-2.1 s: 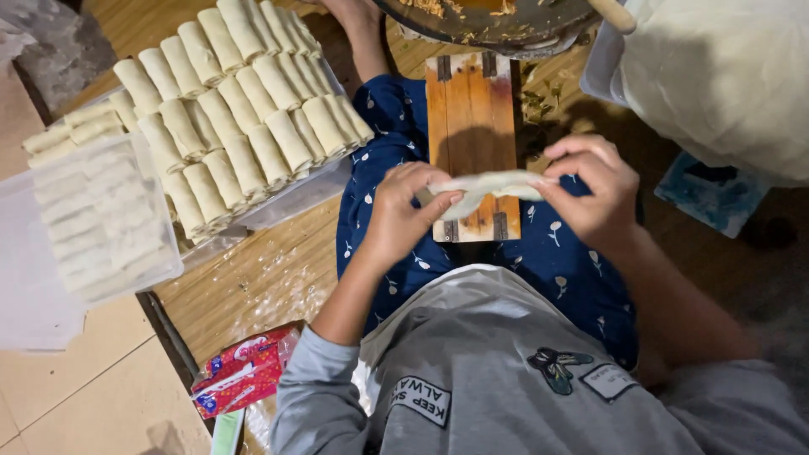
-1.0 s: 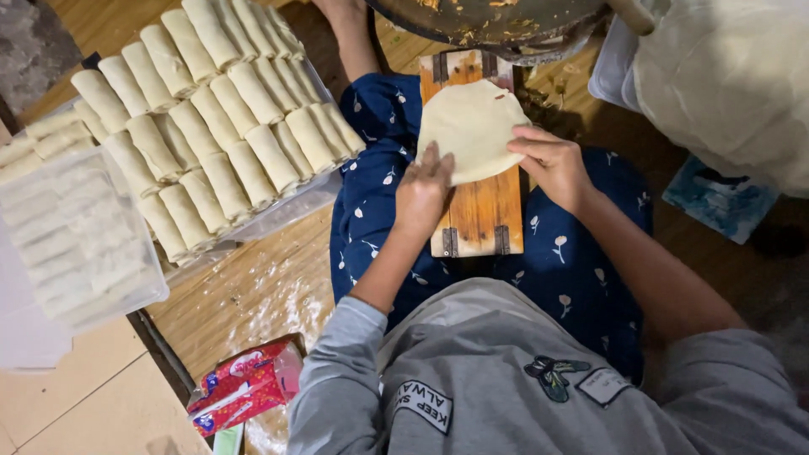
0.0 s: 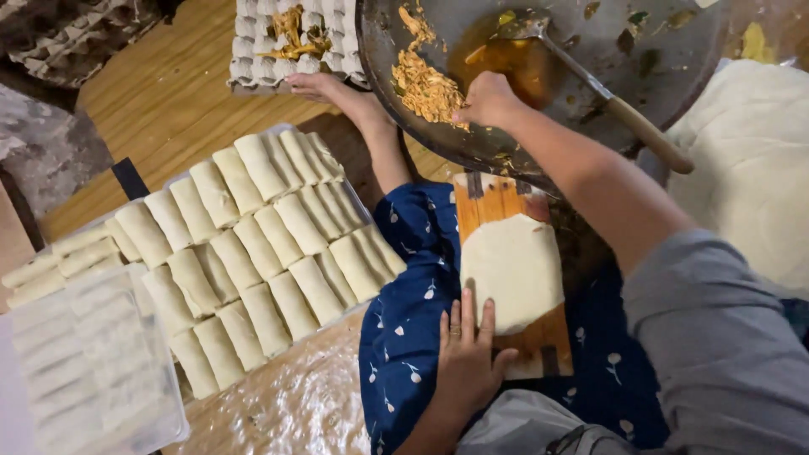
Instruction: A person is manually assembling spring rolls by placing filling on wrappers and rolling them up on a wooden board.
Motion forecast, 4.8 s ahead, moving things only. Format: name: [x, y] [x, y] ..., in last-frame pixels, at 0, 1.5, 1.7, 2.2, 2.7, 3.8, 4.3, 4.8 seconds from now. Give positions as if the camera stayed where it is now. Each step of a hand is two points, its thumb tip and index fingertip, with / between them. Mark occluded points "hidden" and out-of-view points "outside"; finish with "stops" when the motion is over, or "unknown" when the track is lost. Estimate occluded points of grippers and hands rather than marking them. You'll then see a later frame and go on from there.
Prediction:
pinch of shredded orange filling: hidden [470, 129] [472, 130] [478, 132] [510, 176] [508, 301] [518, 294] [518, 302]
left hand: [517, 349]/[490, 302] [514, 350]/[483, 300] [514, 355]/[485, 303] [521, 356]/[490, 306] [517, 357]/[488, 311] [516, 311]/[508, 309] [514, 300]/[515, 299] [511, 307]/[514, 305]
right hand: [448, 121]/[479, 106] [476, 130]/[471, 126] [478, 127]/[473, 126] [484, 133]/[481, 133] [513, 178]/[513, 169] [521, 305]/[517, 302] [523, 301]/[517, 298] [536, 293]/[530, 290]

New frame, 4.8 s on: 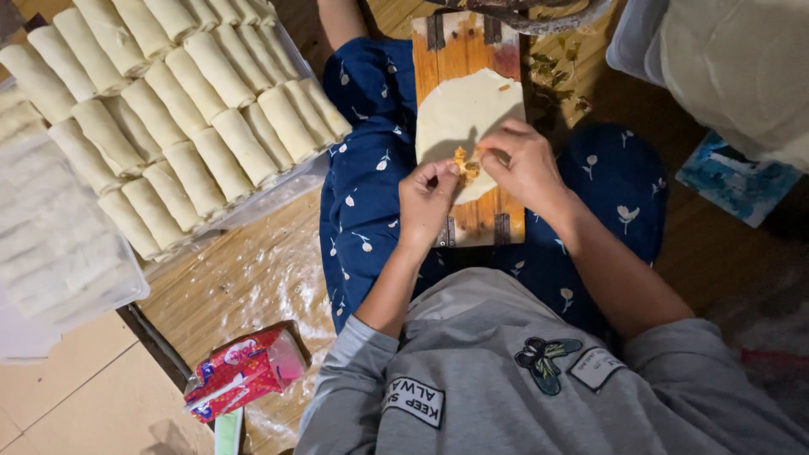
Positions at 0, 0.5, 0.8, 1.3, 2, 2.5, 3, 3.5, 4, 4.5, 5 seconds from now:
left hand: [457, 168]/[460, 167] [464, 171]/[464, 173] [458, 166]/[460, 172] [460, 164]/[464, 165] [456, 170]/[452, 172] [458, 184]/[455, 174] [455, 178]/[457, 176] [461, 177]/[461, 173] [450, 174]/[450, 175] [455, 196]/[449, 151] [455, 188]/[457, 165]
right hand: [486, 153]/[478, 150] [471, 164]/[469, 162] [472, 163]/[466, 157] [492, 150]/[481, 148] [495, 164]/[491, 167] [472, 174]/[470, 173] [464, 180]/[461, 175] [466, 170]/[465, 170] [479, 175]/[464, 168] [490, 174]/[487, 143] [482, 182]/[473, 145]

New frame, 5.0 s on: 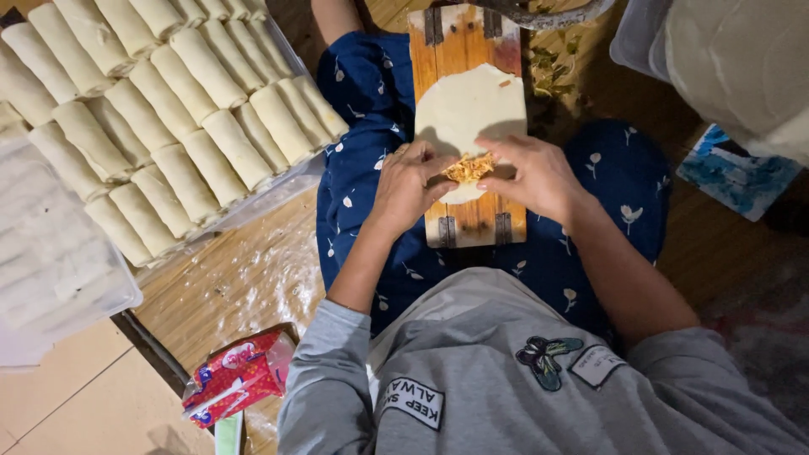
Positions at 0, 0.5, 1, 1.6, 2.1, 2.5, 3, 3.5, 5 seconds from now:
small pinch of orange filling: hidden hidden outside outside [479, 164] hidden hidden hidden hidden
left hand: [454, 187]/[456, 163] [467, 186]/[457, 138] [425, 151]/[422, 135] [419, 151]/[420, 134] [457, 205]/[452, 206] [474, 199]/[474, 208] [465, 190]/[459, 186] [454, 177]/[454, 172] [495, 196]/[482, 155]
right hand: [483, 182]/[473, 143] [492, 150]/[489, 127] outside outside [485, 168]/[479, 168] [476, 173]/[478, 174] [483, 203]/[481, 181] [485, 163]/[486, 160] [514, 145]/[533, 110]

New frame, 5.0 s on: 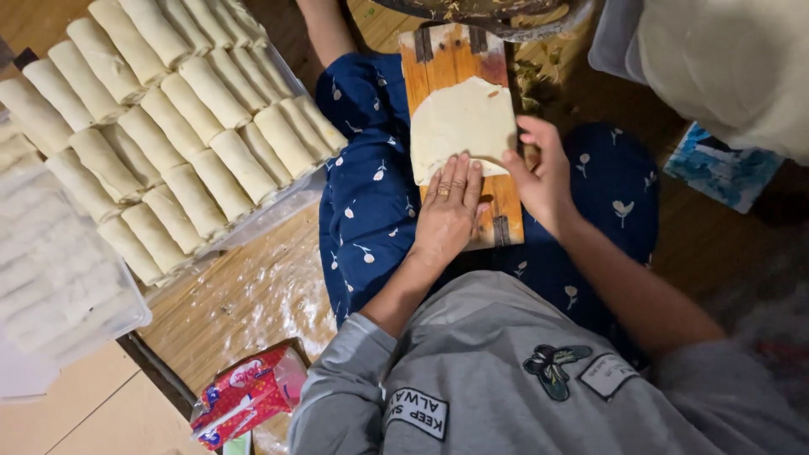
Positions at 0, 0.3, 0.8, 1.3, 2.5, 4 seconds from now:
pale spring roll wrapper: [463, 128] [466, 128] [447, 134] [454, 131] [448, 121] [460, 124]
left hand: [492, 201]/[478, 162] [494, 193]/[493, 167] [479, 198]/[481, 160] [484, 199]/[471, 163] [456, 175]/[450, 171] [473, 180]/[463, 151]
right hand: [508, 151]/[523, 118] [505, 215]/[508, 188] [482, 232]/[506, 182] [524, 196]/[536, 150] [428, 141]/[436, 100] [477, 181]/[476, 161]

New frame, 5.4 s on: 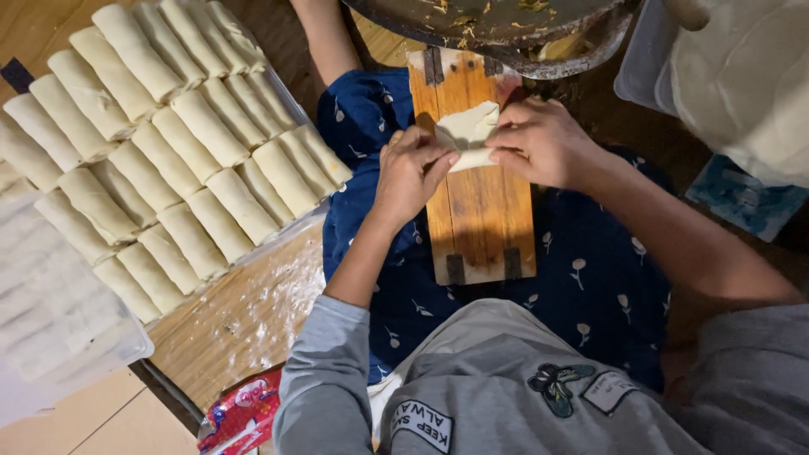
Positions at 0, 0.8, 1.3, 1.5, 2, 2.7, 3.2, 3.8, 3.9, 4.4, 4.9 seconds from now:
pale spring roll wrapper: [469, 142] [474, 114] [470, 130] [469, 189] [463, 190] [362, 223] [85, 214] [118, 186] hidden hidden hidden
left hand: [456, 157]/[450, 156] [459, 106]/[453, 100] [460, 138]/[455, 115] [459, 194]/[455, 176] [461, 210]/[425, 159] [363, 262]/[323, 232] [396, 317]/[381, 285] [412, 298]/[408, 280] [426, 295]/[424, 273] [454, 286]/[452, 264] [472, 260]/[470, 238]
right hand: [490, 158]/[497, 148] [505, 113]/[490, 111] [488, 137]/[483, 124] [487, 192]/[493, 172] [468, 230]/[483, 156] [360, 237]/[359, 216] [57, 223]/[83, 177] [107, 182]/[124, 186] [102, 199]/[98, 189] [657, 167]/[652, 157] outside

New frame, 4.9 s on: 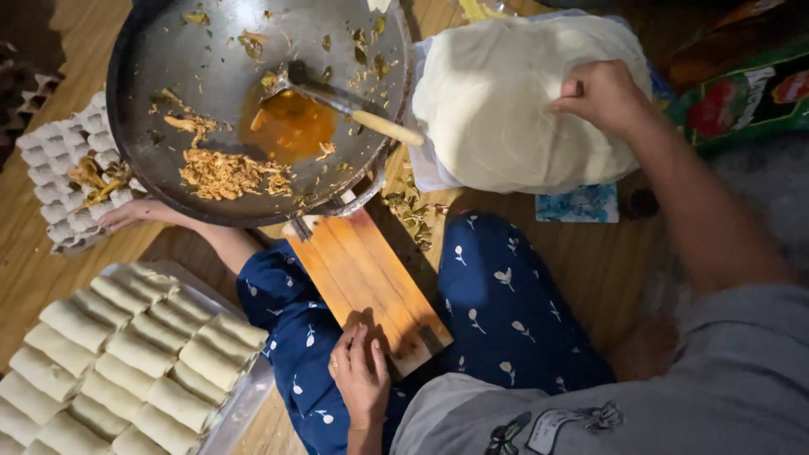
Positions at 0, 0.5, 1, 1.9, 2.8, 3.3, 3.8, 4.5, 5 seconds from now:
pale spring roll wrapper: [562, 107] [562, 107] [565, 106] [574, 87] [619, 59] [631, 59] [653, 61] [323, 401] outside
left hand: [375, 342]/[364, 326] [372, 344]/[362, 327] [374, 342]/[364, 325] [375, 343]/[366, 325] [375, 343]/[371, 328] [375, 345]/[370, 330] [411, 298]/[403, 278] [314, 363]/[319, 369] [293, 423]/[311, 418]
right hand: [551, 108]/[571, 102] [572, 103]/[575, 102] [563, 123]/[580, 108] [581, 60]/[607, 67] [661, 18]/[684, 24] unknown

